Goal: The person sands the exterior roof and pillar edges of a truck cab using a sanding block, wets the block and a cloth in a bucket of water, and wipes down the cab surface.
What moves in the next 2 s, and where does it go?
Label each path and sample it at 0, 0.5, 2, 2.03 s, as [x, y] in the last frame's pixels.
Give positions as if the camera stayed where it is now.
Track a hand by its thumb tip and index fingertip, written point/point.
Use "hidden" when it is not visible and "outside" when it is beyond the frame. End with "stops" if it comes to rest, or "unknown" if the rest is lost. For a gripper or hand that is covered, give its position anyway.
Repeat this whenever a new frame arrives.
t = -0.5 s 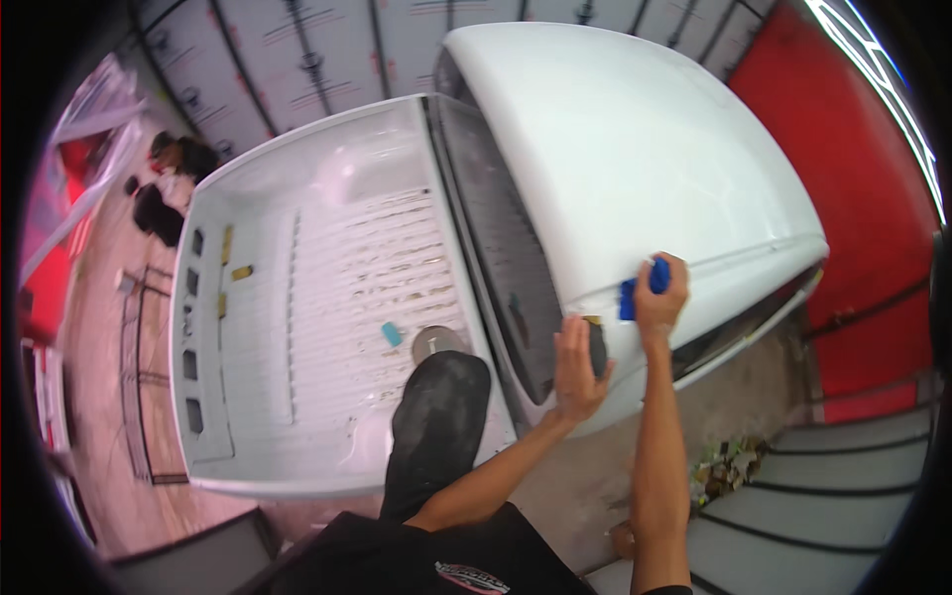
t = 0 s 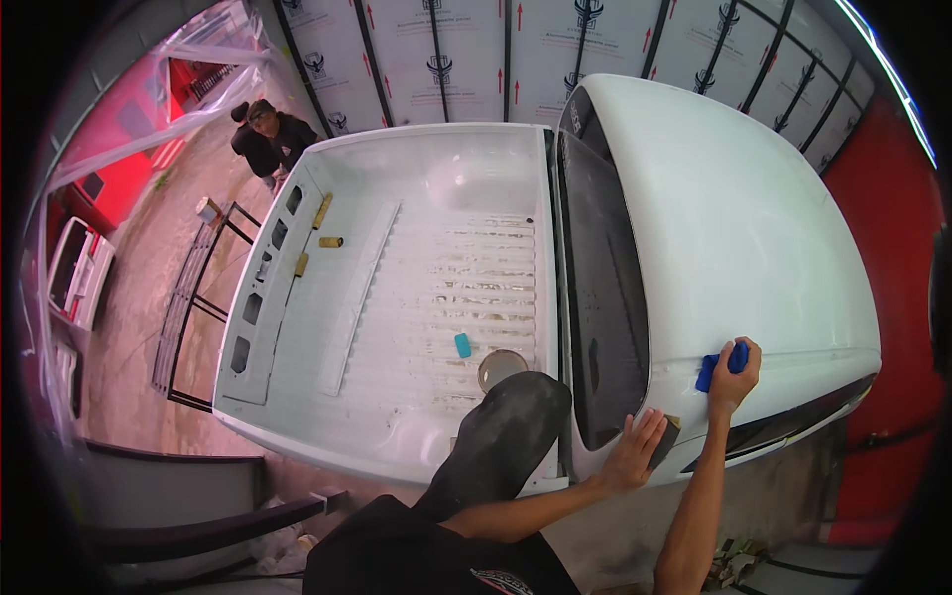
grey and yellow sanding block: [663, 439] [685, 406] [666, 420] [671, 412]
left hand: [660, 457]/[663, 418] [674, 427]/[684, 386] [660, 429]/[673, 385] [661, 428]/[676, 382]

